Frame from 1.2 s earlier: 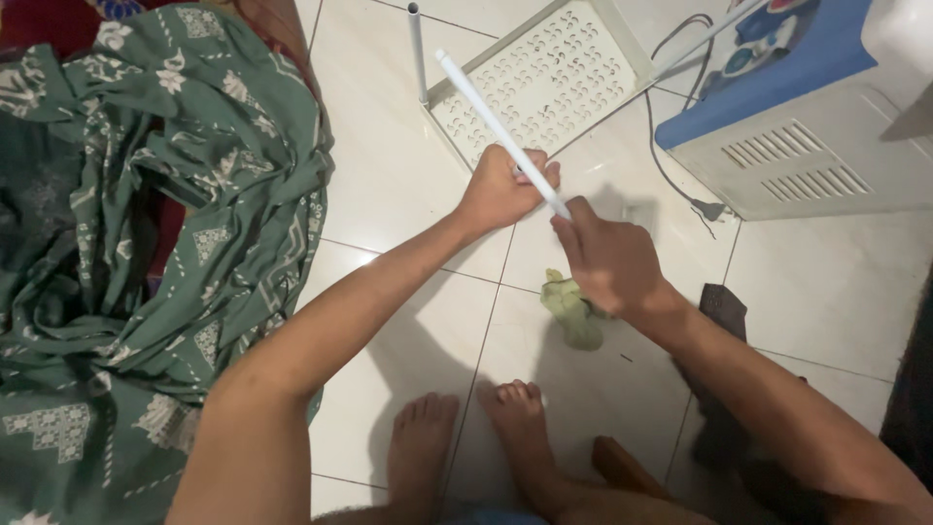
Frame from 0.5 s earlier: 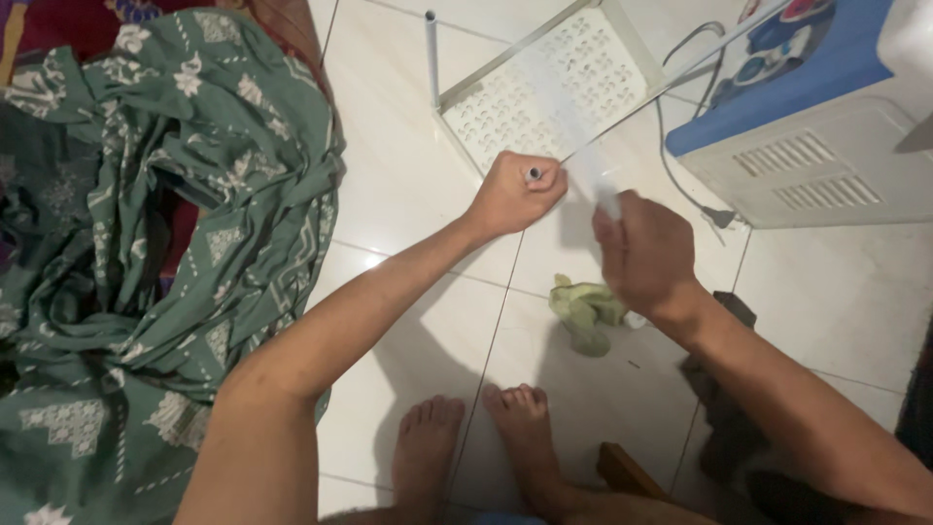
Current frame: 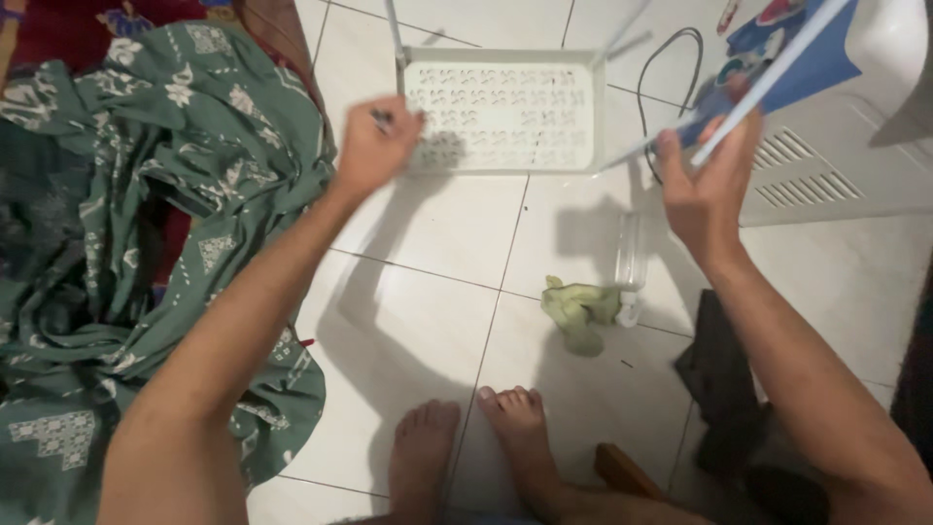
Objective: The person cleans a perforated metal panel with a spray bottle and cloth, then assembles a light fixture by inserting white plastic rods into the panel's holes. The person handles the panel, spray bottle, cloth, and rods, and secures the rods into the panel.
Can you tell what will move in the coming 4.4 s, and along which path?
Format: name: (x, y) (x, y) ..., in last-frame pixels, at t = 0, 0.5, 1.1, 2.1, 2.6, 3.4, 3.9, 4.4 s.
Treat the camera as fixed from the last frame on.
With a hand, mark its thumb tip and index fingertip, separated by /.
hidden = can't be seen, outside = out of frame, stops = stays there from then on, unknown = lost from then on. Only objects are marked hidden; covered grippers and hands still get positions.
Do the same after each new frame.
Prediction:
white perforated tray with upright corner rods: (501, 112) (449, 83) (426, 99) (491, 86) (552, 91) (542, 91) (537, 89) (544, 92)
white plastic rod: (773, 76) (523, 88) (552, 152) (642, 76) (525, 94) (510, 116) (499, 140) (503, 134)
left hand: (418, 115)/(398, 138) (526, 217)/(512, 165) (550, 202)/(513, 206) (465, 105)/(435, 133) (551, 182)/(524, 171) (547, 164)/(504, 178) (543, 167)/(505, 176) (546, 167)/(542, 169)
right hand: (661, 138)/(686, 136) (542, 167)/(545, 167) (580, 218)/(584, 214) (596, 139)/(611, 134) (579, 182)/(580, 195) (577, 201)/(587, 210) (563, 224)/(577, 224) (571, 204)/(590, 210)

